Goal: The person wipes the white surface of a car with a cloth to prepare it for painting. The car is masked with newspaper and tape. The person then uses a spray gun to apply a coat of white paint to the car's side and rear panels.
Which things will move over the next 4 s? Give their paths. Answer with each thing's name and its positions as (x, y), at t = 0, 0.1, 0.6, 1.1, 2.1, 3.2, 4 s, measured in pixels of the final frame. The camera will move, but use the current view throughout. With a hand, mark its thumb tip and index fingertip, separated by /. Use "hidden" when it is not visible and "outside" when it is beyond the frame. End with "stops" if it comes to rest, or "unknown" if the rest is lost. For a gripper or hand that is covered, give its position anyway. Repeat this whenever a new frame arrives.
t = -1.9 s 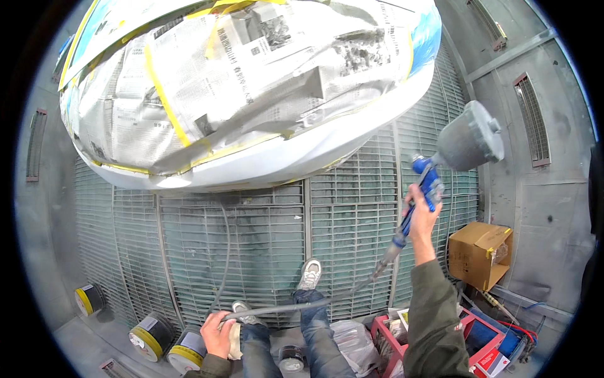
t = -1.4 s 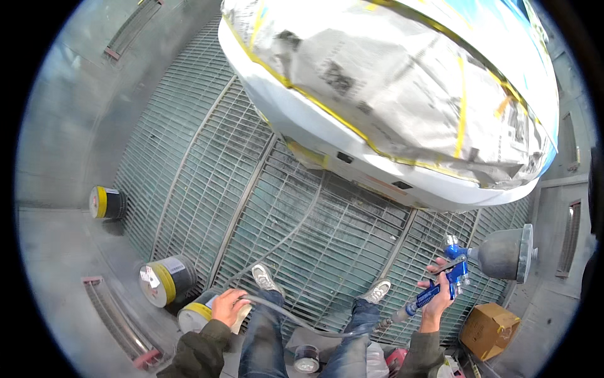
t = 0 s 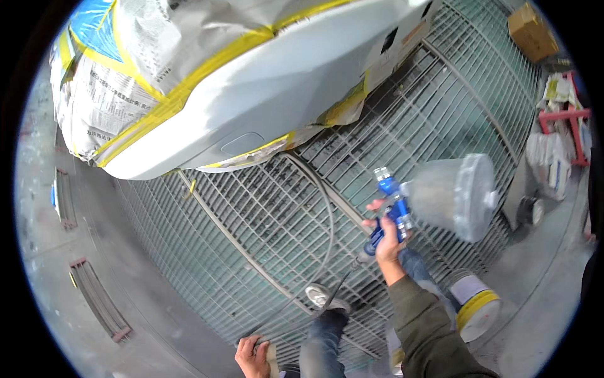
blue spray gun with gray paint cup: (400, 196) (354, 224) (353, 201) (410, 154) (491, 100) (514, 20) (292, 262)
gray air hose: (293, 328) (279, 326) (300, 304) (314, 304) (312, 330) (375, 311) (235, 359)
beige wiping cloth: (273, 360) (262, 352) (287, 328) (292, 332) (282, 366) (330, 374) (215, 367)
left hand: (266, 346)/(259, 340) (258, 339)/(252, 333) (284, 316)/(279, 311) (289, 320)/(285, 312) (279, 349)/(271, 343) (325, 346)/(314, 338) (212, 354)/(210, 348)
right hand: (382, 219)/(379, 201) (339, 239)/(334, 225) (339, 216)/(337, 208) (393, 183)/(390, 178) (461, 153)/(465, 137) (514, 43)/(506, 38) (290, 297)/(293, 267)

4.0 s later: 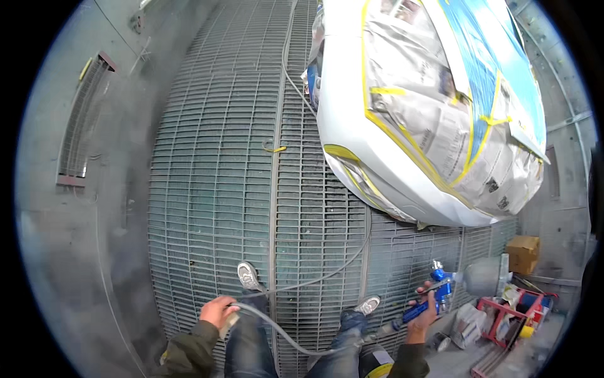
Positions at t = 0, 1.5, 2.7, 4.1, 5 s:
blue spray gun with gray paint cup: (447, 281) outside (330, 259) (328, 221) (359, 249)
gray air hose: (274, 326) (233, 264) (205, 196) (227, 199) (240, 210)
left hand: (239, 311)/(235, 303) (248, 221)/(253, 219) (190, 161)/(191, 156) (229, 176)/(222, 171) (236, 190)/(233, 185)
right hand: (432, 292)/(432, 283) outside (317, 254)/(324, 250) (314, 215)/(315, 213) (345, 243)/(348, 242)

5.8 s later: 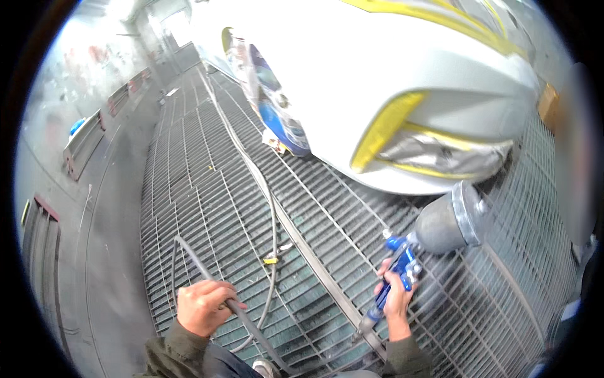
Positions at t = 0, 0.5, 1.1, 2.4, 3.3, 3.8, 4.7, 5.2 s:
blue spray gun with gray paint cup: (412, 248) (372, 143) (233, 111) (160, 24) (168, 34) (184, 57) (211, 81) (213, 90)
gray air hose: (264, 343) (108, 317) (49, 200) (93, 146) (143, 88) (169, 85) (177, 89) (179, 93)
left hand: (245, 308)/(233, 300) (119, 280)/(104, 269) (56, 177)/(50, 175) (111, 134)/(108, 138) (151, 80)/(148, 83) (178, 79)/(176, 79) (176, 89)/(176, 89) (179, 91)/(179, 91)
right hand: (391, 273)/(395, 256) (327, 209)/(325, 189) (196, 143)/(215, 138) (146, 36)/(156, 38) (162, 40)/(168, 41) (182, 62)/(187, 61) (206, 87)/(208, 87) (208, 95)/(209, 96)

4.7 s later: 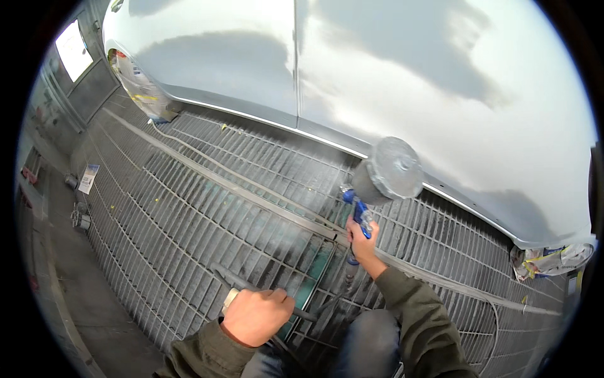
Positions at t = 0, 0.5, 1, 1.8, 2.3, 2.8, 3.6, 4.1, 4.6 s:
blue spray gun with gray paint cup: (364, 197) (463, 252) (509, 279) (482, 255) (347, 179) (465, 227) (540, 273) (501, 238) (375, 137)
gray air hose: (304, 315) (372, 326) (428, 327) (393, 328) (335, 330) (364, 326) (457, 320) (400, 314) (315, 308)
beige wiping cloth: (229, 301) (309, 303) (391, 293) (318, 316) (258, 325) (294, 310) hidden hidden hidden
left hand: (281, 312)/(280, 311) (352, 319)/(352, 318) (408, 317)/(413, 309) (373, 323)/(380, 311) (319, 335)/(327, 324) (343, 323)/(352, 313) (443, 313)/(446, 303) (384, 306)/(384, 293) (268, 288)/(260, 276)
right hand: (350, 221)/(351, 216) (446, 264)/(444, 263) (497, 282)/(495, 282) (464, 266)/(462, 265) (344, 212)/(353, 187) (446, 246)/(445, 244) (529, 279)/(527, 281) (485, 256)/(485, 245) (382, 191)/(387, 144)

